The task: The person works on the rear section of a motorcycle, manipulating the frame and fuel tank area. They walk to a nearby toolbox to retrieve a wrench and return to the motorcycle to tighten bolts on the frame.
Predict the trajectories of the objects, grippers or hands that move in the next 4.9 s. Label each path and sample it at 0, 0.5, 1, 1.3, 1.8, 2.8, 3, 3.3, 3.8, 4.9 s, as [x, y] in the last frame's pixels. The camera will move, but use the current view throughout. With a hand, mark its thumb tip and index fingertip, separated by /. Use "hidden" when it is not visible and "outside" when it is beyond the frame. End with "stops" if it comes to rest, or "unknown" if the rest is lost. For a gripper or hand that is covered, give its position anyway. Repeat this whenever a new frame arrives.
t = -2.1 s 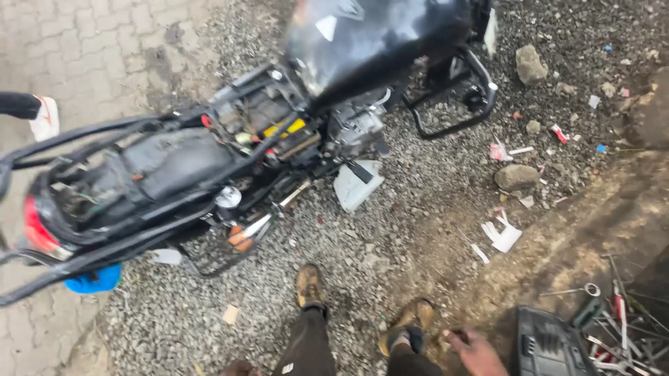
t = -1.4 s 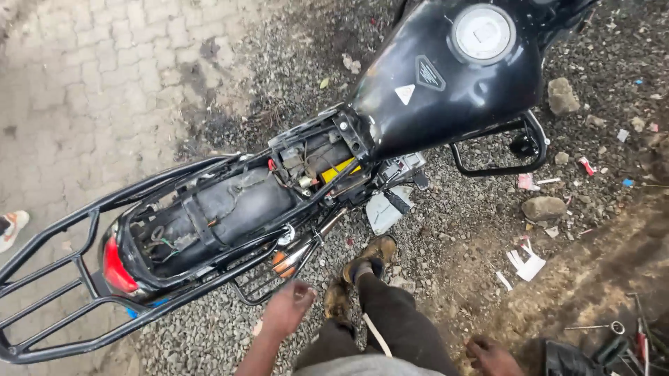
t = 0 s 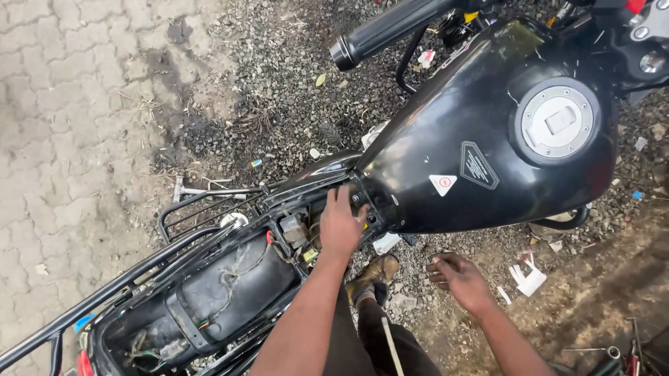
left hand: [363, 206]/[352, 194] [347, 221]/[343, 210] [354, 210]/[354, 207] [349, 214]/[354, 211] [346, 212]/[347, 197] [346, 208]/[347, 198] [354, 219]/[347, 203] [353, 218]/[350, 204] [341, 213]/[337, 196] [355, 207]/[348, 199]
right hand: [438, 266]/[430, 264] [432, 268]/[425, 265] [433, 235]/[441, 229] [405, 226]/[403, 226] [428, 221]/[415, 227] [423, 218]/[415, 223] [426, 216]/[415, 223] [426, 215]/[415, 224] [421, 216]/[412, 224] [405, 213]/[404, 217]

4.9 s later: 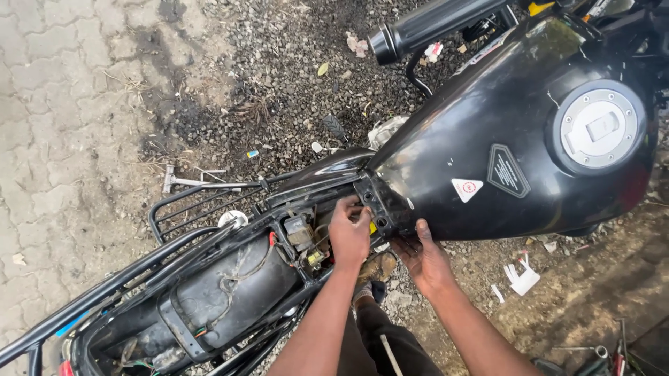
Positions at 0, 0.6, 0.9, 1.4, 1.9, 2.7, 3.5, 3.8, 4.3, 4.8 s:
left hand: [368, 210]/[359, 201] [367, 223]/[353, 194] [366, 228]/[365, 199] [378, 233]/[363, 210] [374, 235]/[360, 200] [378, 236]/[354, 191] [361, 227]/[353, 194] [353, 226]/[355, 193] [355, 227]/[357, 199] [368, 215]/[358, 199]

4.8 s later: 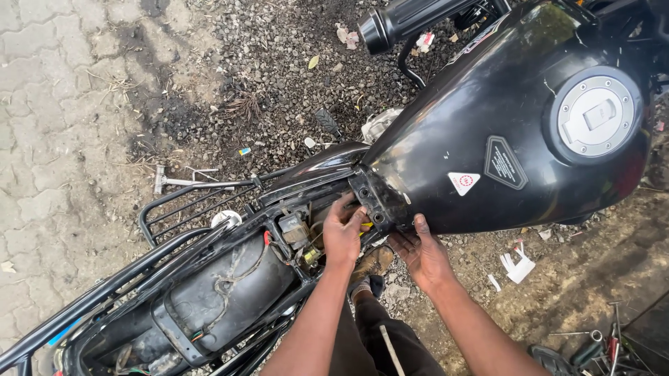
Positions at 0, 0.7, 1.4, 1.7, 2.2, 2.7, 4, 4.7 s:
left hand: [361, 211]/[351, 194] [370, 230]/[347, 190] [376, 228]/[350, 195] [370, 229]/[349, 192] [371, 230]/[351, 194] [371, 228]/[350, 190] [358, 223]/[338, 192] [325, 230]/[351, 201]
right hand: [420, 214]/[411, 217] [423, 215]/[414, 218] [425, 217]/[414, 220] [423, 216]/[412, 219] [423, 216]/[413, 218] [421, 215]/[412, 217] [401, 232]/[407, 232] [367, 264]/[361, 234]

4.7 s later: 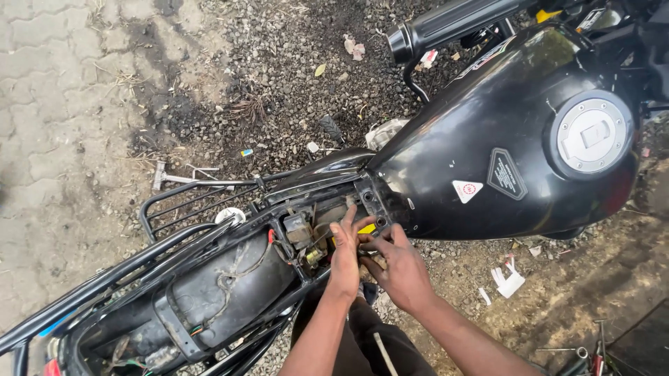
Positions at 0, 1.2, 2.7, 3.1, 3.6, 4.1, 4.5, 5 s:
left hand: [331, 227]/[355, 203] [354, 206]/[357, 197] [357, 219]/[362, 206] [362, 219]/[368, 206] [359, 228]/[366, 215] [359, 227]/[367, 217] [358, 216]/[356, 201] [370, 204]/[367, 200]
right hand: [367, 264]/[363, 235] [375, 205]/[375, 194] [377, 198]/[378, 194] [378, 203]/[382, 203] [372, 200]/[376, 199] [378, 201]/[380, 198] [373, 203]/[383, 215] [432, 320]/[440, 335]

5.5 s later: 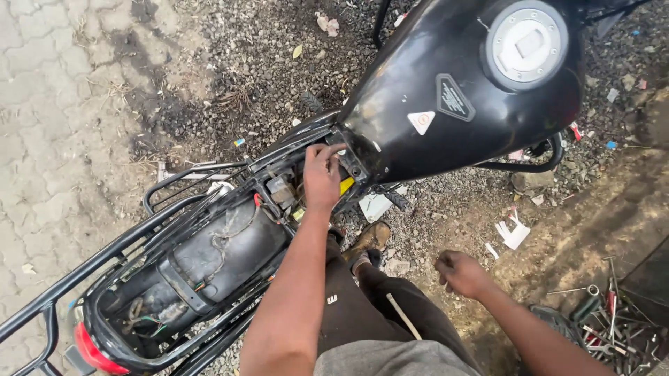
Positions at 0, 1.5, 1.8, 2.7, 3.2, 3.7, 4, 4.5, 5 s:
left hand: [337, 156]/[345, 148] outside/[270, 374] outside outside outside outside outside outside outside
right hand: [436, 264]/[436, 270] outside outside outside outside outside outside outside outside

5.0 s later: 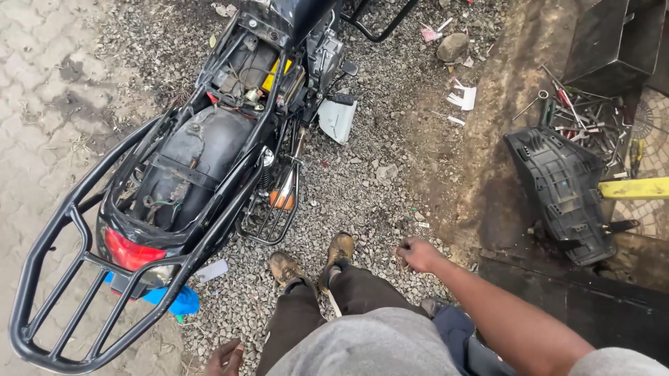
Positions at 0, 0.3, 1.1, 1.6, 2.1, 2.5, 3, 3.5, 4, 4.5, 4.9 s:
left hand: [239, 344]/[236, 342] [237, 348]/[234, 349] [236, 349]/[235, 345] [241, 339]/[240, 337] [263, 319]/[261, 319] [284, 270]/[280, 276] [307, 158]/[303, 163] [350, 88]/[340, 97] [453, 45]/[439, 53] outside/[493, 6] outside
right hand: [395, 250]/[397, 253] [392, 258]/[394, 260] [387, 257]/[390, 260] [394, 255]/[396, 259] [418, 244]/[419, 252] [443, 250]/[444, 259] [456, 224]/[456, 234] [460, 212]/[457, 221] [513, 180]/[503, 185] [500, 167]/[493, 168] [525, 107]/[509, 117]

